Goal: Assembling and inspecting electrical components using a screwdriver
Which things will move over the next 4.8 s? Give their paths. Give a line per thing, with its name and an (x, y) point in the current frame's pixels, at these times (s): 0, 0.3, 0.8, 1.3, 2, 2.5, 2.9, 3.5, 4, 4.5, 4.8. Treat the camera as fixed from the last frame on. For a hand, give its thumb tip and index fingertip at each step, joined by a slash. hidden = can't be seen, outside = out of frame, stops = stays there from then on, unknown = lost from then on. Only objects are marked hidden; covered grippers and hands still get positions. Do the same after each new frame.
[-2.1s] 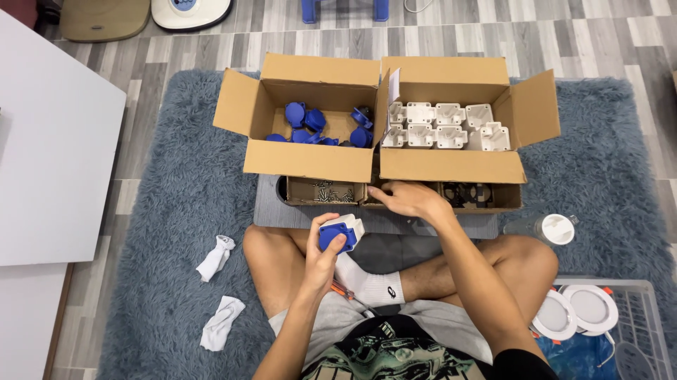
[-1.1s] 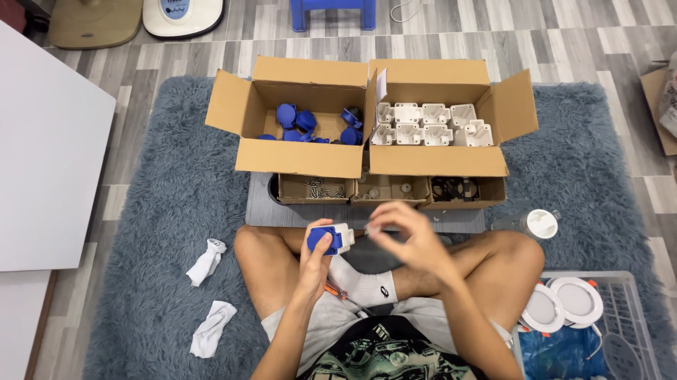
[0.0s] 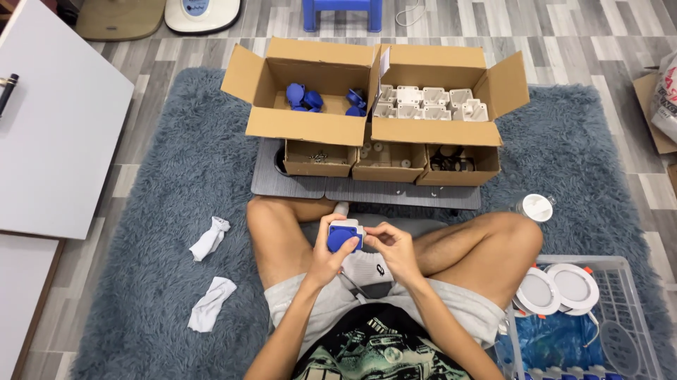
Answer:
blue and white electrical socket: (345, 236) (344, 232) (352, 198) (367, 187) (369, 189) (373, 182) (367, 195) stops
orange-handled screwdriver: (336, 264) (336, 264) (336, 264) (346, 262) (402, 261) (430, 271) (426, 305) (427, 339) (400, 207) (318, 156) (332, 165)
low gray folding table: (365, 191) (365, 191) (365, 191) (365, 191) (365, 191) (365, 191) (365, 191) (355, 204) (345, 195) (333, 198) (348, 202)
left hand: (361, 241)/(349, 221) (359, 231)/(344, 213) (366, 209)/(350, 183) (380, 198)/(359, 172) (380, 199)/(360, 172) (380, 192)/(362, 167) (383, 207)/(354, 196) (373, 222)/(361, 194) (367, 233)/(360, 209) (362, 240)/(361, 218) (366, 237)/(364, 222)
right hand: (362, 239)/(363, 232) (364, 233)/(359, 228) (348, 259)/(343, 238) (344, 262)/(345, 239) (392, 258)/(401, 241) (422, 262)/(426, 250) (421, 279)/(422, 265) (427, 299)/(434, 275) (432, 227)/(460, 214) (352, 182)/(362, 180) (345, 179)/(355, 172)

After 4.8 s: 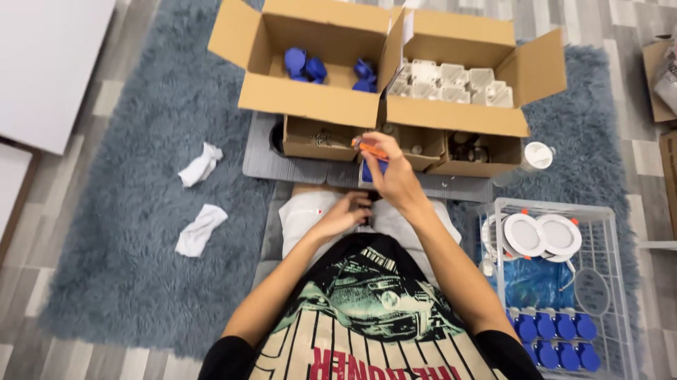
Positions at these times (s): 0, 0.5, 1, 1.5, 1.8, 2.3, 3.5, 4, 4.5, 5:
blue and white electrical socket: (370, 172) (370, 172) (370, 172) (370, 172) (370, 172) (370, 172) (370, 172) (370, 172) (389, 160) (382, 161)
orange-handled screwdriver: (365, 147) (412, 150) (423, 147) (430, 153) (438, 158) (446, 164) (459, 164) (482, 119) (451, 104) (421, 107)
small metal screw: hidden hidden (329, 131) (329, 136) (329, 142) (331, 149) (351, 159) hidden hidden hidden
left hand: (367, 212)/(364, 195) (322, 146)/(318, 130) (335, 137)/(336, 125) (331, 141)/(331, 130) (325, 144)/(319, 139) (325, 149)/(327, 140) (344, 164)/(347, 156) (380, 178)/(381, 150) (397, 177)/(387, 152) (392, 176)/(381, 158)
right hand: (358, 152)/(370, 145) (433, 153)/(459, 145) (458, 150)/(481, 142) (468, 156)/(492, 147) (484, 163)/(506, 154) (500, 172)/(523, 160) (502, 167)/(548, 142) (503, 107)/(557, 69) (459, 97)/(489, 55) (414, 112)/(434, 62)

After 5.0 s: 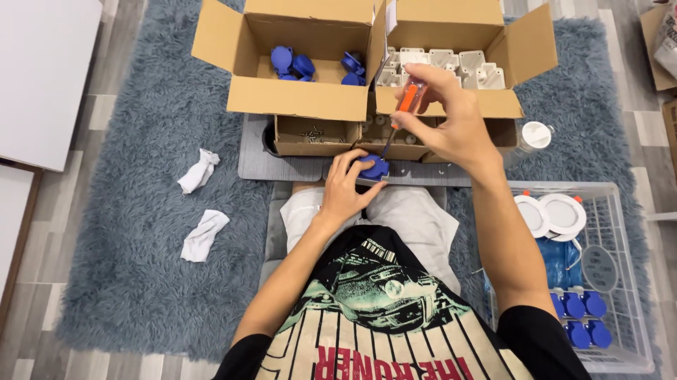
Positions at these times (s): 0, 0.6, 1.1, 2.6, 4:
orange-handled screwdriver: (401, 114) (399, 128) (395, 126) (392, 135) (391, 131)
right hand: (396, 119)/(409, 69) (411, 128)/(395, 79) (375, 119)/(387, 70) (367, 123)/(379, 80) (374, 132)/(377, 93)

